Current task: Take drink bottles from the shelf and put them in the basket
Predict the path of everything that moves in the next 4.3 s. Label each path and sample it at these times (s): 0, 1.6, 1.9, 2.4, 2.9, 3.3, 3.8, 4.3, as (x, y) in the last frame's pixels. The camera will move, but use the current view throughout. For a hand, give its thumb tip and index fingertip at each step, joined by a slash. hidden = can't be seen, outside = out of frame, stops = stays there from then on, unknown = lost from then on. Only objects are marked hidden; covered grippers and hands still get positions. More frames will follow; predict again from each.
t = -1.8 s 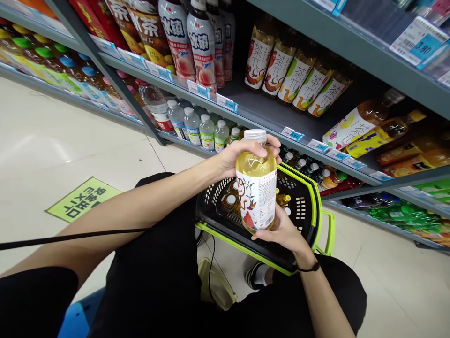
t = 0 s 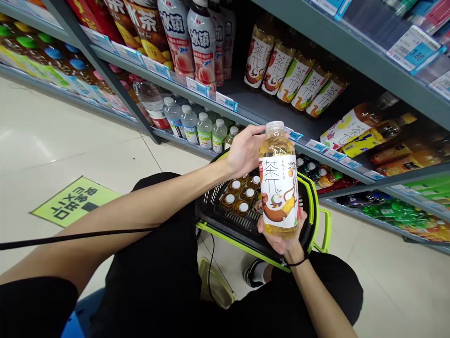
white-labelled yellow tea bottle: (278, 183) (266, 220) (262, 223) stops
pink and white peach drink bottle: (202, 45) (202, 45) (202, 45) (202, 45) (202, 45) (202, 45) (218, 35) (220, 50)
left hand: (267, 125)/(293, 140) (268, 228)/(273, 214) (262, 227)/(269, 216) (261, 227)/(262, 219) (264, 229)/(265, 223) (266, 219)/(265, 216) (225, 45)/(214, 4) (227, 63)/(215, 29)
right hand: (301, 205)/(262, 208) (296, 210)/(294, 208) (300, 207)/(296, 205) (296, 208)/(292, 207) (292, 208)/(289, 210) (282, 210)/(281, 213) (272, 209)/(271, 212) (273, 208)/(273, 211)

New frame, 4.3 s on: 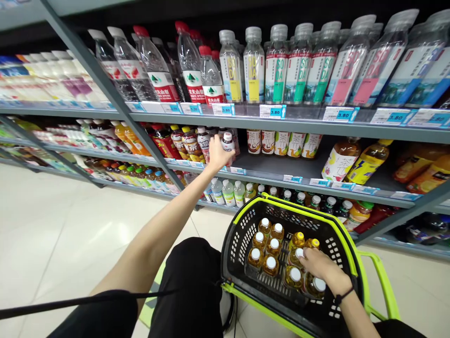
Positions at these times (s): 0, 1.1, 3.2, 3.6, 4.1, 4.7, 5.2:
pink and white peach drink bottle: (228, 148) (287, 228) (280, 228) (272, 212) (269, 216) (273, 214) (273, 215)
left hand: (233, 150)/(225, 138) (294, 219)/(294, 196) (292, 220)/(293, 205) (277, 189)/(276, 185) (273, 185)/(277, 183) (269, 184)/(278, 185) (269, 184)/(279, 186)
right hand: (301, 256)/(303, 260) (303, 228)/(289, 234) unknown

